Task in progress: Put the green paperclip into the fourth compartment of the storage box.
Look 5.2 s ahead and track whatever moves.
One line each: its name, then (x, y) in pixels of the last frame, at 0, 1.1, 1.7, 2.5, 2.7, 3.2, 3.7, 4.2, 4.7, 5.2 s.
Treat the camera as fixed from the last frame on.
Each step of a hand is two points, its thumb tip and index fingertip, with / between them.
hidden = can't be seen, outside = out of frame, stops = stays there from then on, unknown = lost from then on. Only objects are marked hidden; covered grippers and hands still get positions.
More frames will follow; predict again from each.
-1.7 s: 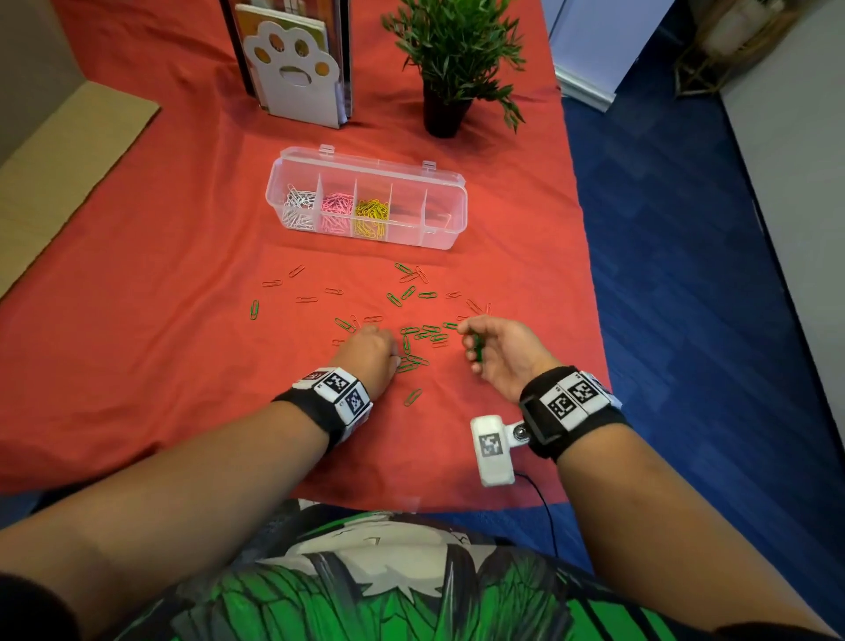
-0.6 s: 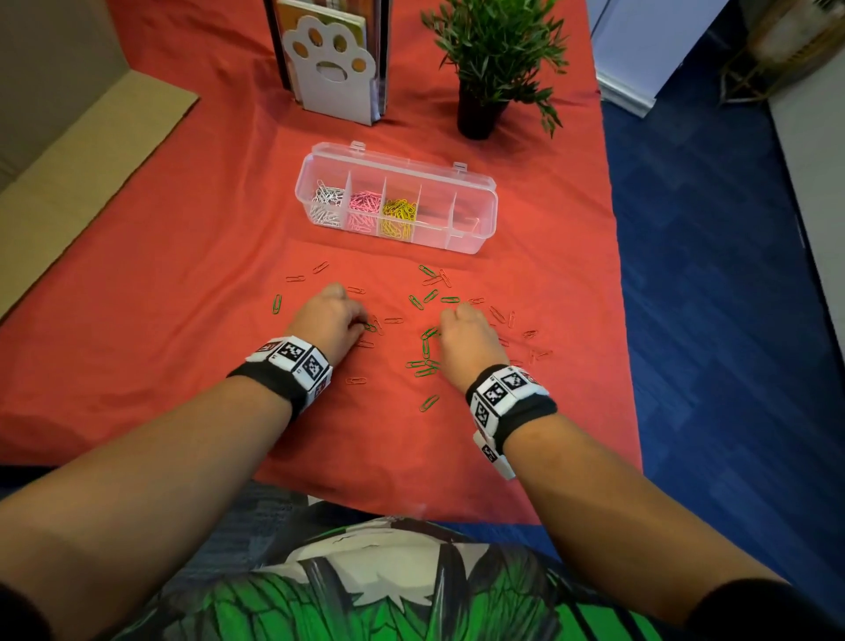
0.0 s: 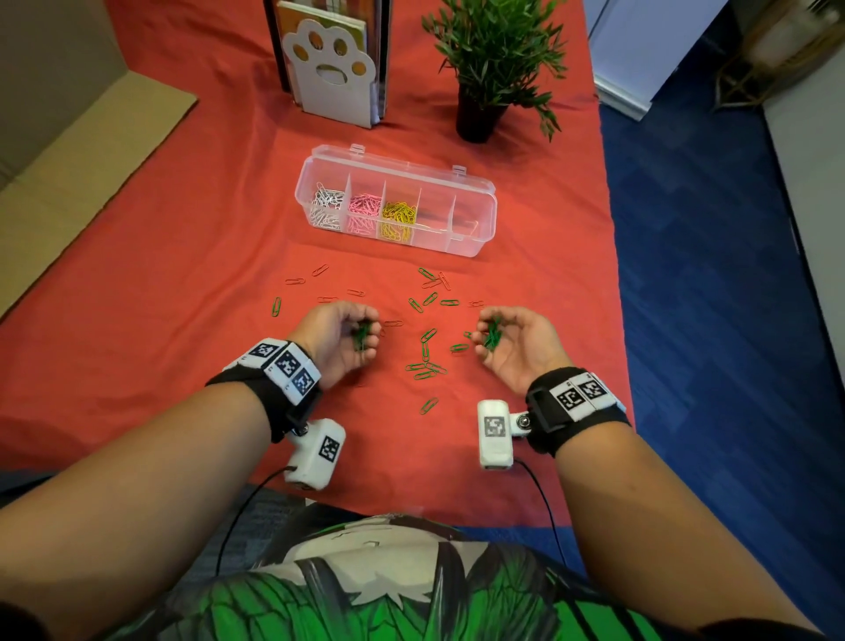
bunch of green paperclips: (362, 333) hidden (398, 328) (397, 331) (397, 332) (378, 330) (358, 327) (347, 330) (336, 333) (369, 303)
bunch of green paperclips: (492, 334) hidden (505, 340) (482, 359) hidden hidden hidden hidden (476, 362) (487, 356)
left hand: (364, 317)/(377, 314) (412, 367)/(403, 364) (409, 313)/(422, 311) (428, 329)/(422, 336) (402, 322)/(415, 319) (425, 355)/(426, 349) (362, 310)/(378, 313) (280, 305)/(267, 305) (332, 315)/(345, 317) (436, 383)/(431, 374)
right hand: (491, 315)/(481, 314) (458, 344)/(460, 338) (492, 320)/(493, 318) (470, 343)/(465, 337) (445, 363)/(442, 363) (445, 401)/(438, 397) (440, 401)/(428, 396) (437, 377)/(423, 380) (464, 341)/(461, 344) (470, 417)/(468, 398)

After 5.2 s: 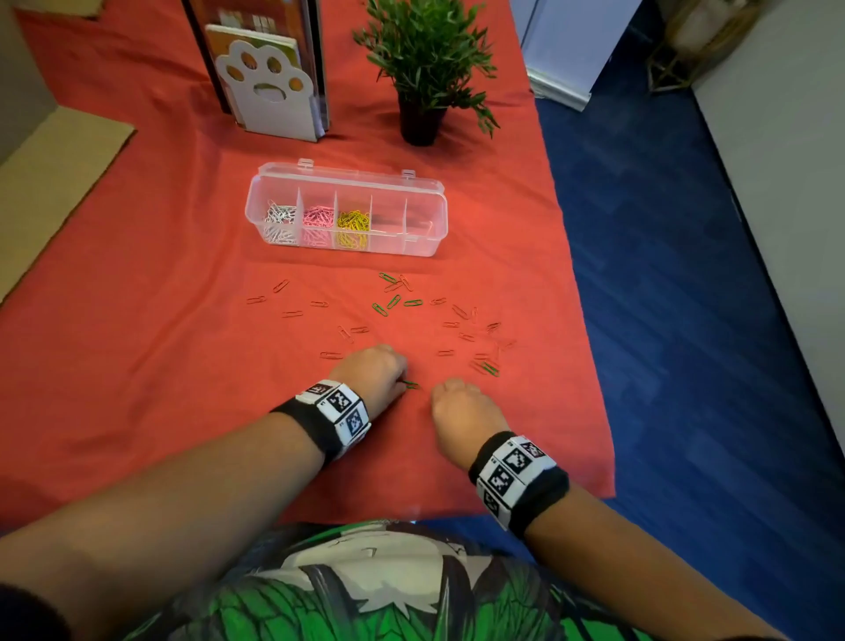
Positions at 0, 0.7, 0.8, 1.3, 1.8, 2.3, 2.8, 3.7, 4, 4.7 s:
bunch of green paperclips: (332, 313) (371, 269) (373, 231) (386, 226) stops
bunch of green paperclips: (452, 349) (465, 337) (463, 336) (463, 240) (383, 221) hidden hidden hidden hidden hidden
few green paperclips: hidden hidden hidden hidden hidden hidden hidden (374, 300) (370, 295) (359, 284)
left hand: (407, 382)/(402, 374) (374, 261)/(393, 252) (379, 222)/(387, 216) (345, 224)/(351, 215) (321, 317)/(334, 301) (386, 315)/(401, 308) (369, 307)/(385, 294) (379, 283)/(392, 275) (392, 306)/(388, 302) (367, 249)/(370, 262)
right hand: (444, 410)/(441, 392) (457, 322)/(444, 313) (454, 325)/(442, 313) (458, 250)/(438, 238) (416, 225)/(398, 200) (487, 351)/(490, 352) (459, 329)/(458, 333) (487, 359)/(484, 358) (446, 319)/(442, 322) (416, 284)/(417, 282)

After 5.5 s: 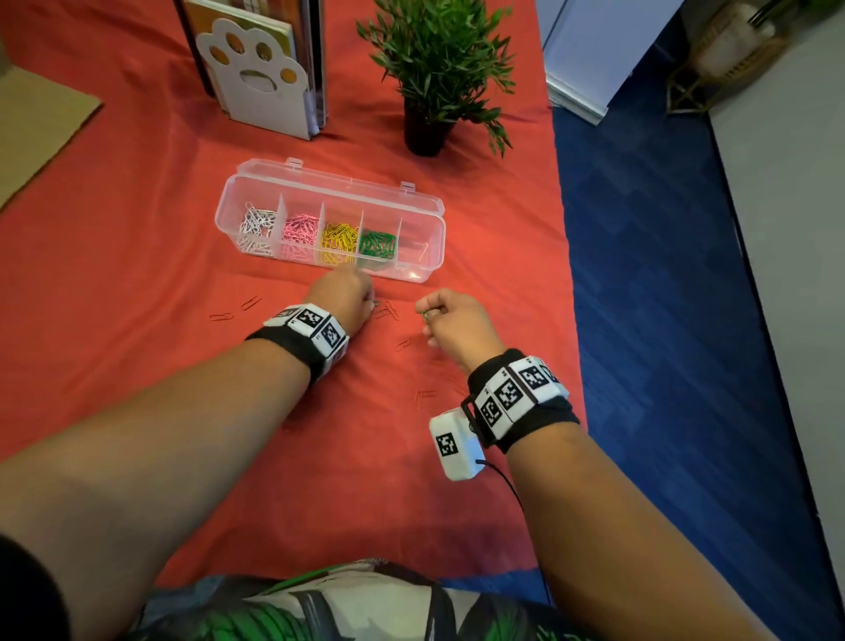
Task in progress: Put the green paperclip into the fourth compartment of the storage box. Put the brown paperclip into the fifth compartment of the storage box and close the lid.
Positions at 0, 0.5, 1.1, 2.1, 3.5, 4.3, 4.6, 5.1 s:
bunch of brown paperclips: hidden hidden hidden hidden (196, 332) (210, 331) (226, 310) (240, 319)
bunch of brown paperclips: hidden hidden hidden hidden (317, 389) (362, 383) (379, 381) hidden
left hand: (370, 300)/(369, 298) (348, 322)/(338, 313) (381, 215)/(377, 218) (298, 387)/(307, 374) (206, 307)/(210, 310) (215, 310)/(220, 320) (239, 274)/(240, 288) (248, 292)/(244, 290)
right hand: (431, 313)/(415, 310) (416, 295)/(397, 290) (438, 270)/(423, 231) (371, 333)/(360, 317) (310, 367)/(296, 371) (303, 426)/(296, 426) (370, 366)/(358, 352) (434, 336)/(435, 331)

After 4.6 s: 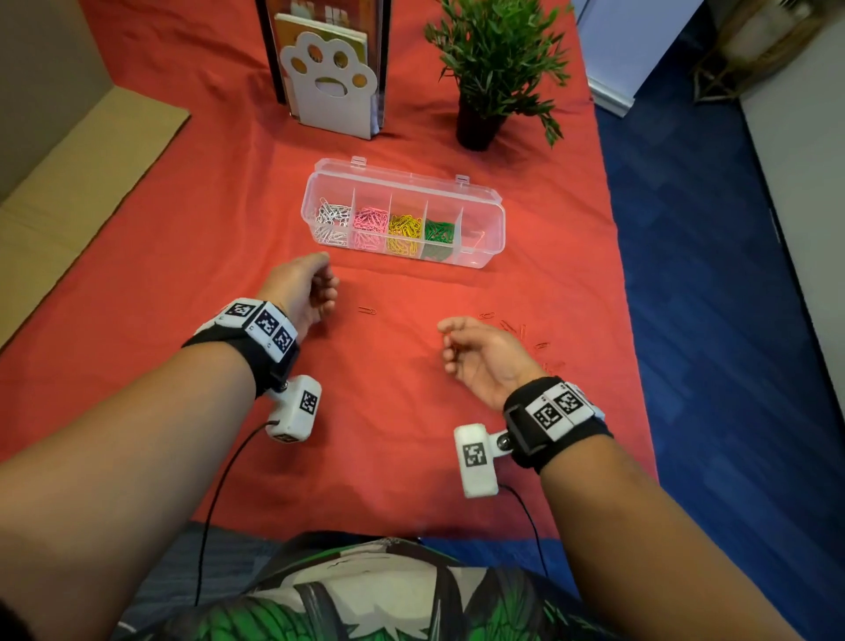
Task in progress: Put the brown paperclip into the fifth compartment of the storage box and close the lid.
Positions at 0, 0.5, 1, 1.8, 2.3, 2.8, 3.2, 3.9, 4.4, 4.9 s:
bunch of brown paperclips: (317, 292) (328, 300) (339, 308) hidden hidden hidden hidden hidden hidden hidden
bunch of brown paperclips: (457, 353) hidden hidden hidden hidden (539, 332) hidden hidden hidden (584, 350)
left hand: (326, 259)/(330, 271) (328, 278)/(322, 277) (344, 291)/(352, 298) (373, 314)/(364, 319) (377, 315)/(366, 319) (378, 325)/(365, 326) (417, 314)/(421, 319) (480, 324)/(467, 318) (466, 324)/(456, 325) (484, 336)/(482, 346)
right hand: (447, 340)/(438, 326) (497, 315)/(496, 311) (486, 307)/(490, 309) (522, 319)/(517, 316) (514, 309)/(515, 302) (529, 316)/(531, 312) (508, 331)/(505, 320) (551, 332)/(550, 335) (525, 326)/(524, 325) (575, 332)/(574, 331)

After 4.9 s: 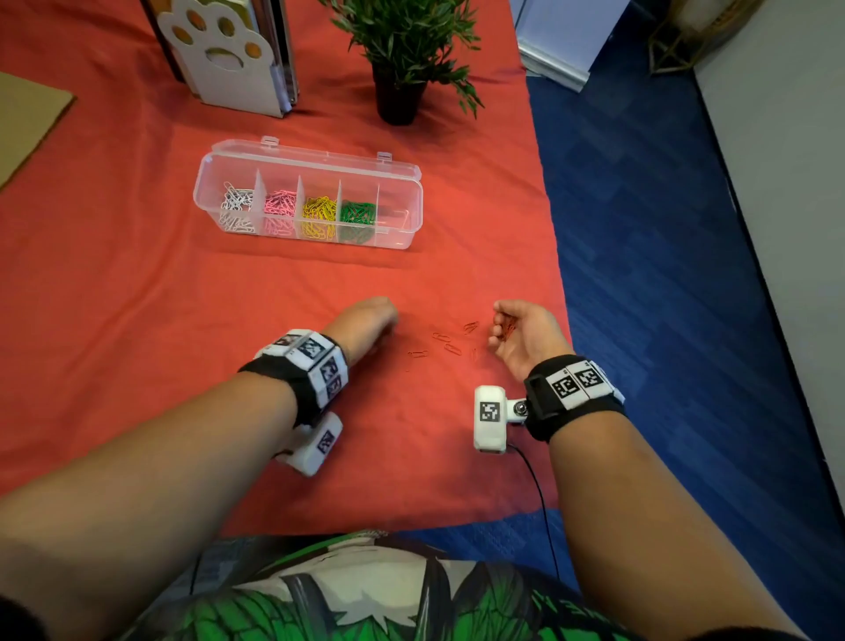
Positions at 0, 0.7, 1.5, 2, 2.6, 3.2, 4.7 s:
bunch of brown paperclips: hidden hidden (396, 336) (405, 348) hidden hidden (394, 272)
bunch of brown paperclips: (507, 326) hidden hidden (502, 350) (493, 346) (484, 341) (442, 241)
left hand: (399, 318)/(397, 329) (425, 354)/(411, 345) (407, 307)/(418, 314) (424, 316)/(429, 327) (425, 353)/(414, 344) (435, 334)/(437, 343) (293, 203)/(298, 183)
right hand: (498, 309)/(495, 307) (485, 321)/(476, 321) (484, 354)/(484, 334) (504, 336)/(499, 329) (455, 359)/(455, 348) (485, 318)/(483, 322) (445, 231)/(431, 218)

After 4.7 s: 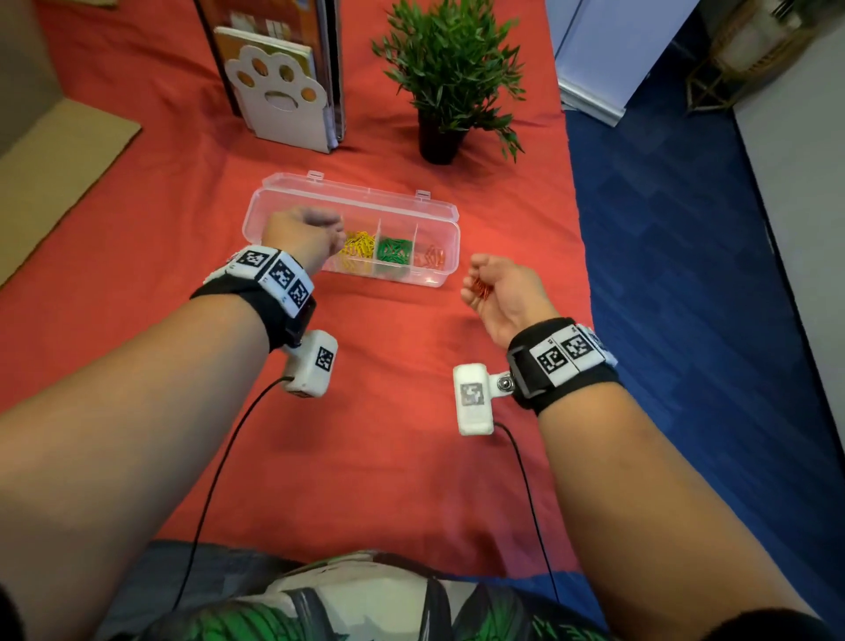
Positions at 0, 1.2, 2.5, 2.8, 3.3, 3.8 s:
clear plastic storage box: (354, 233) (348, 291) (354, 290) (355, 287) (349, 295) (350, 294)
bunch of brown paperclips: (479, 287) hidden (430, 314) (430, 314) hidden hidden
left hand: (338, 241)/(345, 222) (246, 305)/(249, 278) (254, 286)/(244, 256) (249, 275)/(247, 261) (264, 290)/(255, 274) (262, 287)/(251, 275)
right hand: (484, 278)/(471, 266) (400, 348)/(395, 351) (451, 279)/(473, 258) (477, 288)/(461, 244) (417, 332)/(418, 283) (294, 327)/(317, 262)

